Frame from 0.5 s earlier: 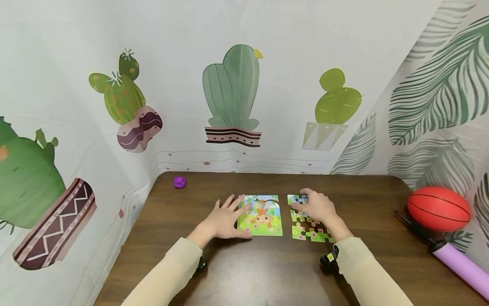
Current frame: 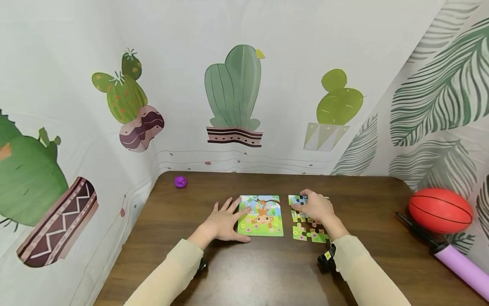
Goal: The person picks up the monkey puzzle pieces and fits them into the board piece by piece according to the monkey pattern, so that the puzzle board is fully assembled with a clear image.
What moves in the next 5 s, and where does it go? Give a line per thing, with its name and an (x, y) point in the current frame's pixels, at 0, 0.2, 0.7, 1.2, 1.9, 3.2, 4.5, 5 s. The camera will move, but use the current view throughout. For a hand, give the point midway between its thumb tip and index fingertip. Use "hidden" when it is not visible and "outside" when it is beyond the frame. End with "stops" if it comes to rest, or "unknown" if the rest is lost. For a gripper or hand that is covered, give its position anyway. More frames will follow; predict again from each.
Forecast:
sky and leaves corner puzzle piece: (294, 200) (294, 200) (294, 200) (293, 199) (287, 198) (246, 201) stops
right hand: (298, 200) (297, 200) (297, 201) (297, 200) (294, 196) (255, 203) (302, 194) (316, 199)

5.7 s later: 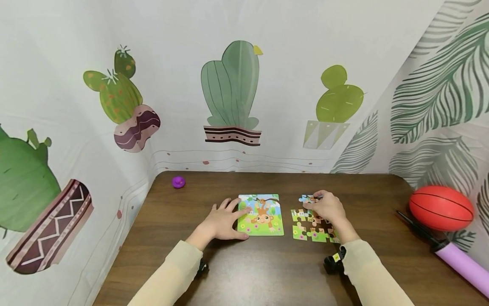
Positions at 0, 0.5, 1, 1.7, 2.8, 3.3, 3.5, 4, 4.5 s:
monkey tail and branch edge puzzle piece: (307, 200) (306, 199) (305, 200) (303, 200) (302, 200) (293, 197) (285, 200) (266, 201) (259, 202)
right hand: (310, 201) (310, 200) (309, 201) (308, 200) (310, 198) (300, 196) (292, 197) (273, 200) (266, 200)

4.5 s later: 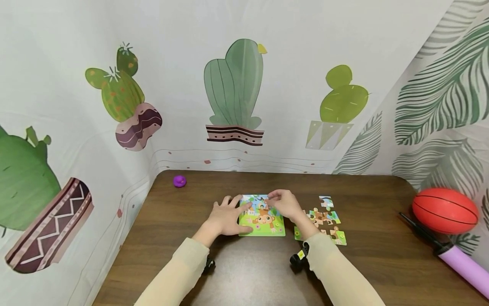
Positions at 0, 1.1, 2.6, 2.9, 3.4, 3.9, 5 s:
right hand: (268, 200) (272, 198) (329, 197) (330, 200) (327, 200) (328, 202) (331, 199)

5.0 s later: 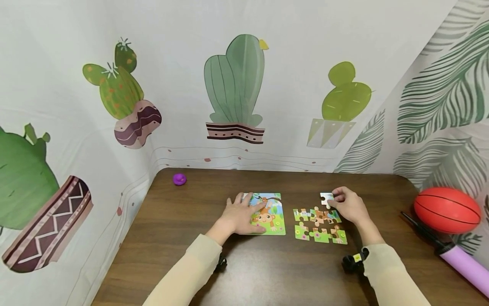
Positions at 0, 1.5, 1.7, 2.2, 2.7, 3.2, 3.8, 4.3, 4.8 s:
sky and branch corner puzzle piece: (327, 199) (275, 199) stops
right hand: (332, 198) (280, 197) (278, 197) (278, 198) (291, 196) (306, 206) (305, 215) stops

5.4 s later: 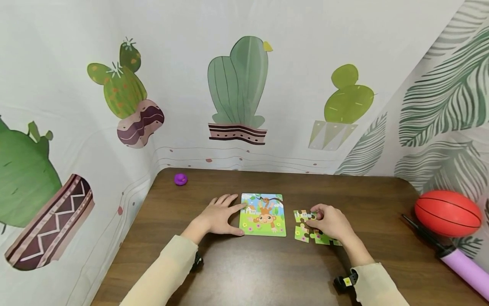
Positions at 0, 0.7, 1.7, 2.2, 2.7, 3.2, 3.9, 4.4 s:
white fence and grass edge puzzle piece: (302, 216) (302, 215) (301, 215) (302, 214) (294, 210) (260, 208) (250, 210) (252, 210)
right hand: (310, 218) (305, 216) (305, 216) (307, 216) (300, 209) (268, 207) (257, 209) (258, 208)

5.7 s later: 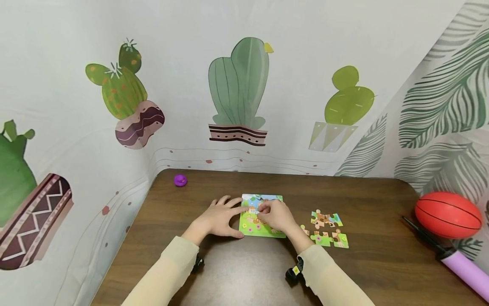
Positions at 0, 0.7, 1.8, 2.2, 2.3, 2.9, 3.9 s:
left hand: (247, 222) (248, 222) (256, 225) stops
right hand: (258, 215) (258, 215) (320, 220) (320, 222) (320, 223) (320, 223) (316, 214)

